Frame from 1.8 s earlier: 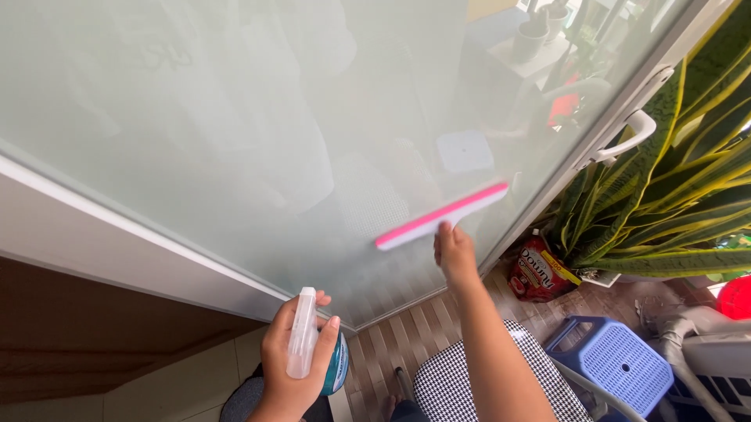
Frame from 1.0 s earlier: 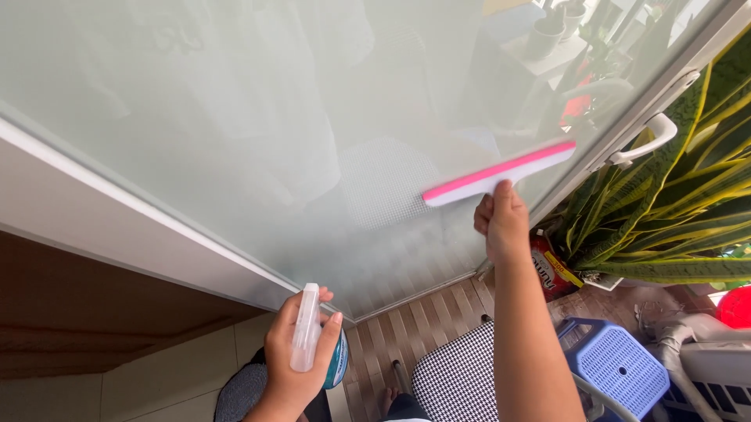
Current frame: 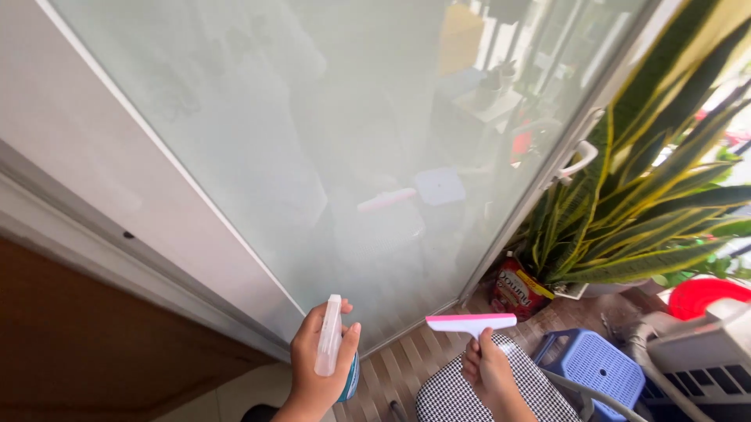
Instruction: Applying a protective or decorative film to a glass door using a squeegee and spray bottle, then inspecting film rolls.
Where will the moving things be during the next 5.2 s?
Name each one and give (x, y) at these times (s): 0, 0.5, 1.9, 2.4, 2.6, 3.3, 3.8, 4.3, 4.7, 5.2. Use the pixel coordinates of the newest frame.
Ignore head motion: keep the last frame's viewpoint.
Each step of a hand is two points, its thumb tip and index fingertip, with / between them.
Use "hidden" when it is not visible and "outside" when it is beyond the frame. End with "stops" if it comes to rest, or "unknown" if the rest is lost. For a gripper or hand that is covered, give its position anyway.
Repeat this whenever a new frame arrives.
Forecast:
pink and white squeegee: (472, 322) (476, 316) (591, 35) (500, 134) (619, 56) (434, 184) (470, 73) (438, 233) (420, 286) (367, 325)
spray bottle of blue liquid: (339, 355) (295, 360) (385, 271) (397, 282) (408, 265) (407, 274) (369, 314) (365, 343) (380, 352) (368, 351)
left hand: (354, 326)/(346, 308) (325, 330)/(323, 304) (406, 236)/(397, 218) (418, 247)/(409, 229) (430, 229)/(419, 209) (423, 237)/(410, 215) (382, 281)/(371, 264) (379, 325)/(371, 311) (393, 338)/(387, 326) (369, 338)/(356, 328)
right hand: (487, 327)/(477, 351) (497, 334)/(474, 356) (601, 62)/(591, 92) (513, 156)/(506, 182) (605, 106)/(609, 120) (449, 185)/(442, 220) (482, 74)/(489, 124) (438, 240)/(442, 262) (423, 293)/(430, 310) (371, 333)/(386, 333)

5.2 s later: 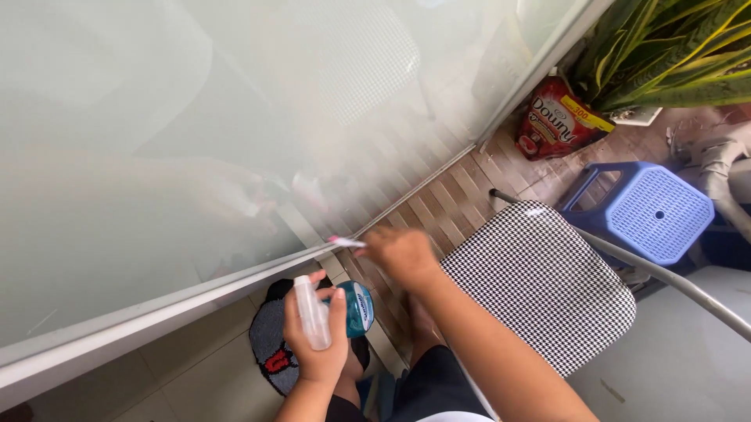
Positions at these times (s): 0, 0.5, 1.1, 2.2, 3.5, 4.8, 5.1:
pink and white squeegee: (347, 243) (288, 257) (351, 232) (189, 301) (250, 196) (332, 235) (269, 262)
spray bottle of blue liquid: (340, 311) (298, 337) (293, 351) (248, 399) outside (291, 381) (289, 371)
left hand: (339, 293)/(319, 279) (283, 318)/(261, 311) (285, 330)/(265, 316) (244, 377)/(215, 360) (194, 409)/(157, 391) (280, 355)/(253, 329) (273, 349)/(246, 329)
right hand: (355, 253)/(376, 247) (312, 259)/(327, 251) (357, 252)/(375, 239) (228, 313)/(271, 296) (261, 236)/(313, 233) (340, 263)/(363, 246) (295, 265)/(317, 257)

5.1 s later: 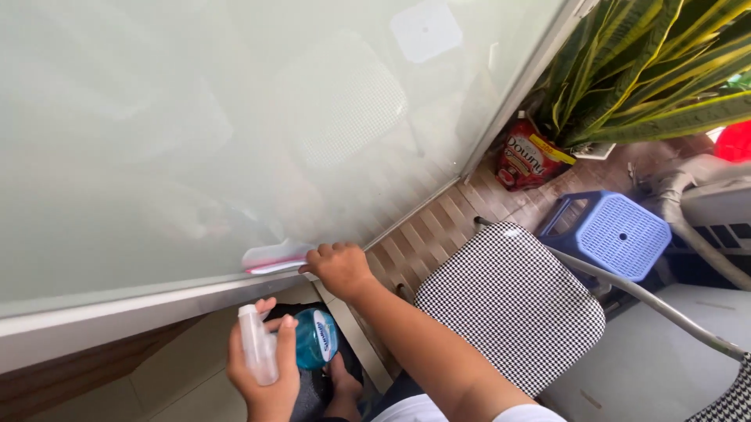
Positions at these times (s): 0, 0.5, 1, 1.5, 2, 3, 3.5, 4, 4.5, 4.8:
pink and white squeegee: (279, 265) (441, 156) (339, 254) (359, 220) (373, 210) (435, 185) (384, 199) (448, 142) (453, 202) (444, 197)
spray bottle of blue liquid: (298, 340) (327, 315) (334, 299) (311, 317) (323, 306) (360, 288) (356, 275) (368, 274) (355, 290) (354, 283)
left hand: (286, 320)/(265, 305) (321, 294)/(304, 278) (332, 281)/(313, 264) (303, 299)/(281, 281) (318, 288)/(300, 269) (356, 269)/(339, 246) (355, 260)/(336, 239) (370, 261)/(354, 238) (359, 275)/(342, 253) (357, 272)/(343, 252)
right hand: (301, 268)/(321, 263) (443, 164)/(462, 171) (369, 259)/(372, 255) (386, 227)/(393, 225) (387, 223)/(402, 219) (444, 201)/(459, 196) (412, 197)/(418, 195) (472, 135)/(483, 149) (461, 201)/(457, 197) (451, 201)/(453, 197)

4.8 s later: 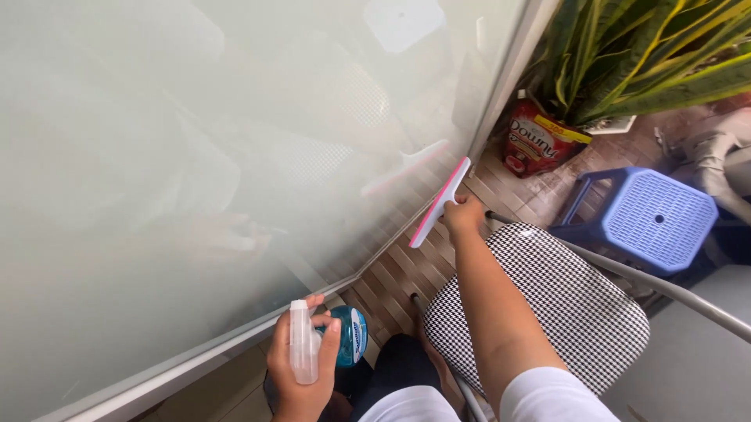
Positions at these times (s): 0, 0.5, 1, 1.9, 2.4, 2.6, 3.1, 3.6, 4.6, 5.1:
pink and white squeegee: (441, 202) (428, 188) (433, 168) (483, 85) (362, 212) (335, 249) (482, 66) (311, 256) (485, 75) (382, 216)
spray bottle of blue liquid: (333, 338) (329, 325) (322, 348) (278, 414) outside outside outside outside (258, 419) (262, 415)
left hand: (335, 323)/(317, 301) (333, 316)/(319, 297) (332, 336)/(315, 307) (283, 391)/(266, 362) (254, 421)/(232, 393) outside/(224, 410) outside/(223, 407) (246, 413)/(220, 392) (261, 394)/(235, 374) (263, 393)/(237, 370)
right hand: (450, 205)/(452, 200) (429, 187)/(439, 191) (438, 165)/(445, 169) (474, 122)/(478, 122) (354, 241)/(361, 241) (333, 275)/(339, 274) (484, 109)/(487, 108) (314, 280)/(321, 278) (476, 113)/(481, 114) (392, 235)/(391, 232)

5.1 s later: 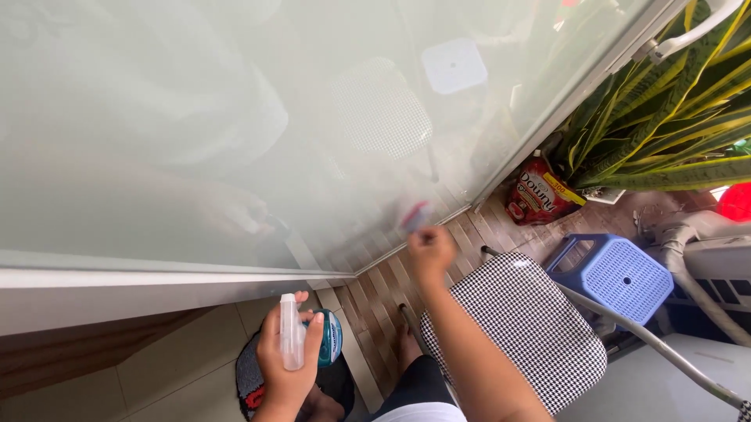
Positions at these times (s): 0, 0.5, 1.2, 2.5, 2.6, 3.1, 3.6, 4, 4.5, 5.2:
pink and white squeegee: (415, 218) (513, 148) (376, 250) (428, 278) (420, 268) (441, 247) (486, 227) (497, 213) (461, 259) (462, 282)
spray bottle of blue liquid: (315, 336) (311, 350) (299, 365) (327, 374) (342, 366) (412, 338) (477, 288) (585, 281) (657, 276) (622, 275)
left hand: (319, 319)/(300, 297) (318, 329)/(302, 311) (300, 350)/(282, 332) (335, 361)/(319, 340) (355, 355)/(346, 338) (456, 328)/(444, 296) (496, 310)/(485, 254) (524, 284)/(495, 241) (457, 283)/(458, 283) (458, 302)/(456, 302)
right hand: (419, 236)/(420, 233) (494, 171)/(501, 171) (372, 266)/(378, 267) (429, 293)/(442, 289) (419, 295)/(427, 288) (449, 298)/(452, 297) (473, 297)/(483, 279) (642, 286)/(635, 286) (682, 273)/(688, 271) (561, 258)/(561, 253)

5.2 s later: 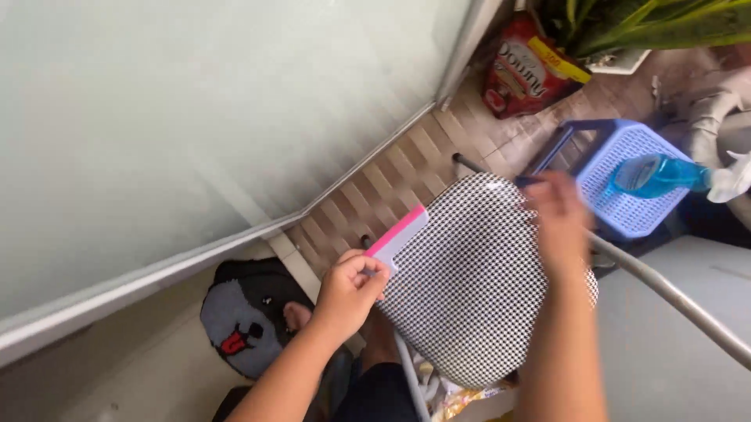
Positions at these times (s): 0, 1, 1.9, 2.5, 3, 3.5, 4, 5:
pink and white squeegee: (392, 243) (207, 241) (244, 212) (298, 198) (320, 200) (224, 205) (323, 177) (148, 242)
left hand: (385, 274)/(385, 272) (152, 381)/(149, 397) (268, 304)/(261, 314) (288, 248)/(285, 252) (288, 245)/(285, 251) (265, 260)/(264, 261) (270, 257)/(268, 262) (180, 301)/(179, 308)
right hand: (539, 184)/(540, 174) (206, 262)/(232, 284) (249, 224)/(265, 239) (303, 209)/(306, 211) (320, 210)/(328, 214) (238, 219)/(244, 217) (324, 188)/(331, 196) (166, 252)/(171, 237)

